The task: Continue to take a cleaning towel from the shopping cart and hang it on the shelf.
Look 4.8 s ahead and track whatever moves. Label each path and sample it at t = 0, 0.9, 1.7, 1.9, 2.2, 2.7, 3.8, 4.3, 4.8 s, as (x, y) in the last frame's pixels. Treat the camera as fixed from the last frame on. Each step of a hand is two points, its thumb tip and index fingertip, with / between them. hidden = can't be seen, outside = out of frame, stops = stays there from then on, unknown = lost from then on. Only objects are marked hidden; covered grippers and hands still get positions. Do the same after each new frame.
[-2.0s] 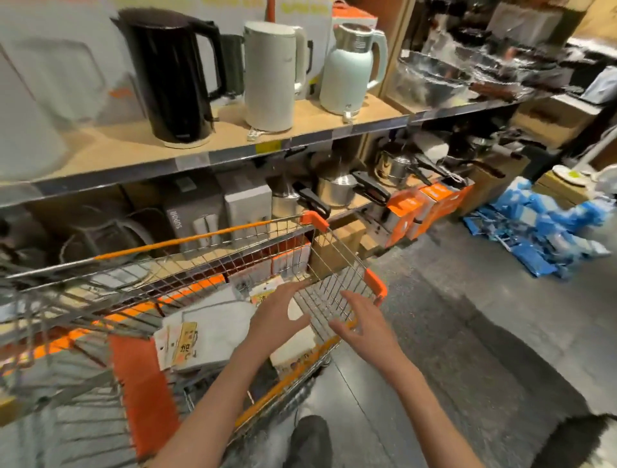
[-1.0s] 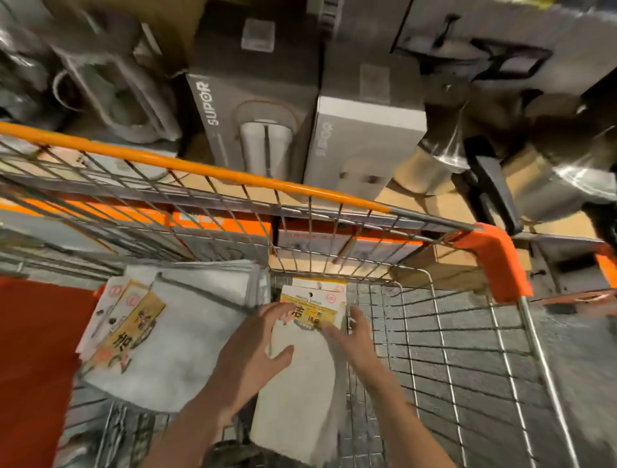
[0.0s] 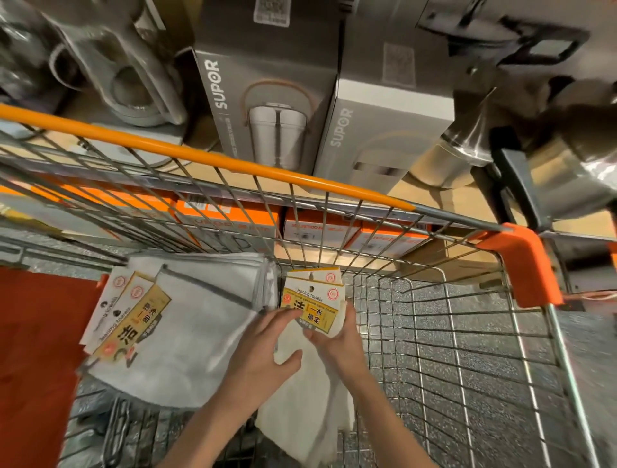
white cleaning towel pack: (307, 371) (291, 368) (222, 354) (218, 347) (215, 337) (213, 341) (178, 359) (198, 444) hidden
left hand: (301, 348)/(304, 306) (265, 348)/(193, 286) (165, 352)/(96, 380) (152, 350)/(121, 380) (150, 335)/(136, 361) (159, 333)/(146, 357) (33, 433)/(62, 363) unknown
right hand: (305, 333)/(329, 300) (278, 337)/(284, 294) (146, 342)/(155, 293) (125, 337)/(128, 293) (127, 312)/(126, 278) (118, 329)/(119, 289) (54, 395)/(81, 282) unknown

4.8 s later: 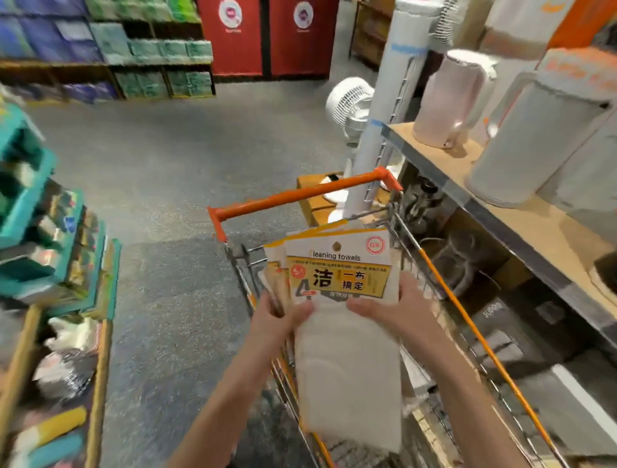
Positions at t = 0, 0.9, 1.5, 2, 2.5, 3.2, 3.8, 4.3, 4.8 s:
white cleaning towel pack: (345, 343) outside outside outside outside outside outside outside outside
left hand: (318, 308)/(296, 288) outside outside outside outside outside outside outside outside
right hand: (346, 304)/(355, 276) outside outside outside outside outside outside outside outside

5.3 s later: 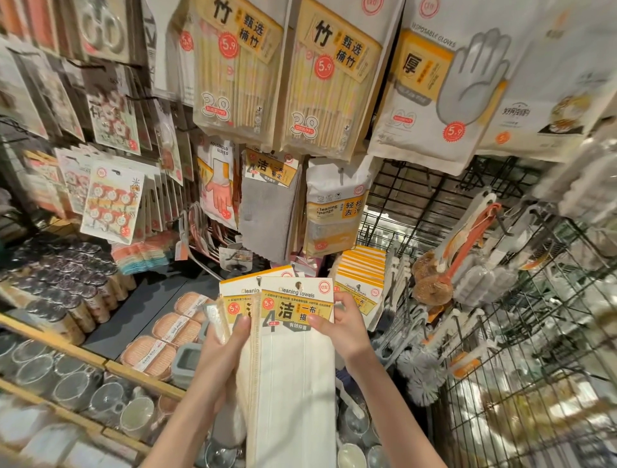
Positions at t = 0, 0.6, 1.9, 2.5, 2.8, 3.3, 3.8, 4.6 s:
white cleaning towel pack: (295, 378) (338, 365) (346, 325) (357, 313) (357, 313) (357, 313) hidden hidden
white cleaning towel pack: (243, 362) (266, 353) (283, 345) (288, 362) (289, 373) (297, 371) (341, 364) (351, 343)
left hand: (250, 317)/(250, 308) (247, 312)/(241, 303) (258, 305)/(257, 298) (263, 319)/(259, 310) (267, 327)/(261, 317) (252, 322)/(252, 313) (249, 317)/(246, 307) (236, 315)/(230, 308)
right hand: (308, 319)/(323, 301) (360, 319)/(378, 296) (366, 314)/(367, 301) (308, 300)/(310, 290) (287, 328)/(300, 300) (306, 319)/(316, 303) (363, 319)/(373, 293) (367, 316)/(375, 290)

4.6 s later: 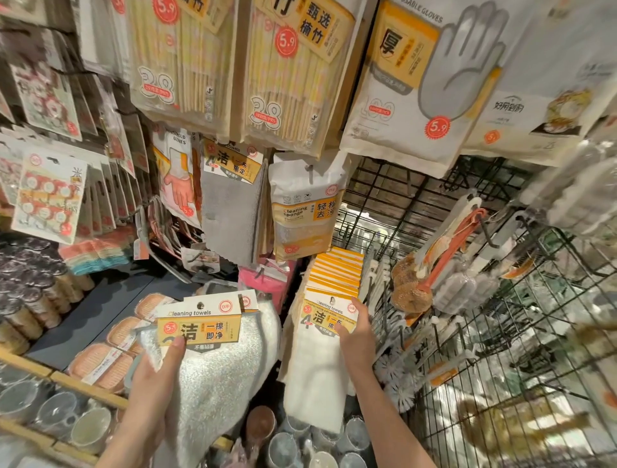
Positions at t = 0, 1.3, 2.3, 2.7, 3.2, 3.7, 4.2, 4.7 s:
white cleaning towel pack: (320, 359) (318, 335) (331, 372) stops
silver cleaning towel pack: (210, 367) (211, 357) (248, 445) hidden (439, 313) (429, 280) (438, 220) outside
silver cleaning towel pack: hidden hidden hidden hidden (294, 290) (297, 280) (291, 271) (324, 285)
left hand: (181, 335)/(180, 323) (184, 325)/(186, 316) (243, 330)/(220, 308) (274, 268)/(278, 273) (281, 257)/(277, 256) (268, 251)/(264, 250) (250, 239)/(244, 235) (287, 245)/(277, 236)
right hand: (339, 327)/(349, 300) (340, 310)/(351, 289) (287, 315)/(303, 305) (369, 254)/(381, 242) (423, 227)/(440, 222) (424, 215)/(434, 209) (414, 205)/(416, 189) (382, 218)/(380, 208)

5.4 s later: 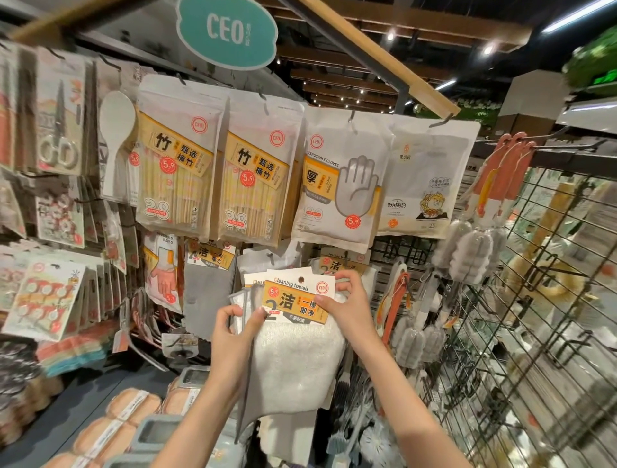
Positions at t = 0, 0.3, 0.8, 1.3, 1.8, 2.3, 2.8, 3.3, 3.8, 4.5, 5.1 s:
silver cleaning towel pack: (294, 345) (299, 340) (327, 328) (339, 327) (337, 302) (353, 291) hidden hidden hidden hidden hidden
silver cleaning towel pack: hidden hidden (258, 327) (263, 320) (271, 318) (304, 321) (331, 330) (336, 324) (335, 317) (336, 296) (355, 296)
left hand: (263, 309)/(249, 314) (253, 301)/(257, 309) (254, 302)/(240, 308) (241, 297)/(227, 302) (248, 295)/(234, 298) (282, 296)/(269, 297) (313, 302)/(311, 299) (317, 306)/(327, 284) (323, 308)/(329, 273) (345, 304)/(318, 256) (283, 350)/(254, 298)
right hand: (316, 296)/(332, 276) (323, 295)/(339, 274) (354, 284)/(368, 270) (363, 283)/(376, 270) (361, 274)/(357, 265) (360, 274)/(356, 269) (354, 296)/(355, 280) (363, 294)/(361, 277) (362, 288)/(359, 268) (348, 294)/(361, 255) (286, 314)/(303, 276)

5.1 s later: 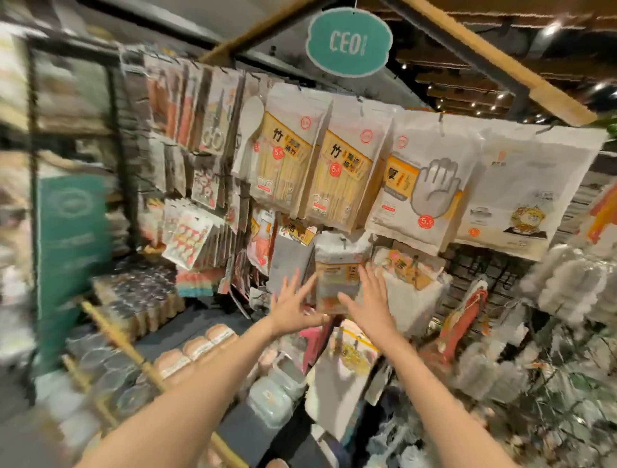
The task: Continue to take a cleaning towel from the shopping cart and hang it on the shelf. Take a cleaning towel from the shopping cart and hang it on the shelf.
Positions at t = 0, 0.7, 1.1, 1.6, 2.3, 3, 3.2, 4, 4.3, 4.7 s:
left hand: (329, 318)/(316, 270) outside outside unknown
right hand: (339, 290)/(361, 262) outside outside unknown

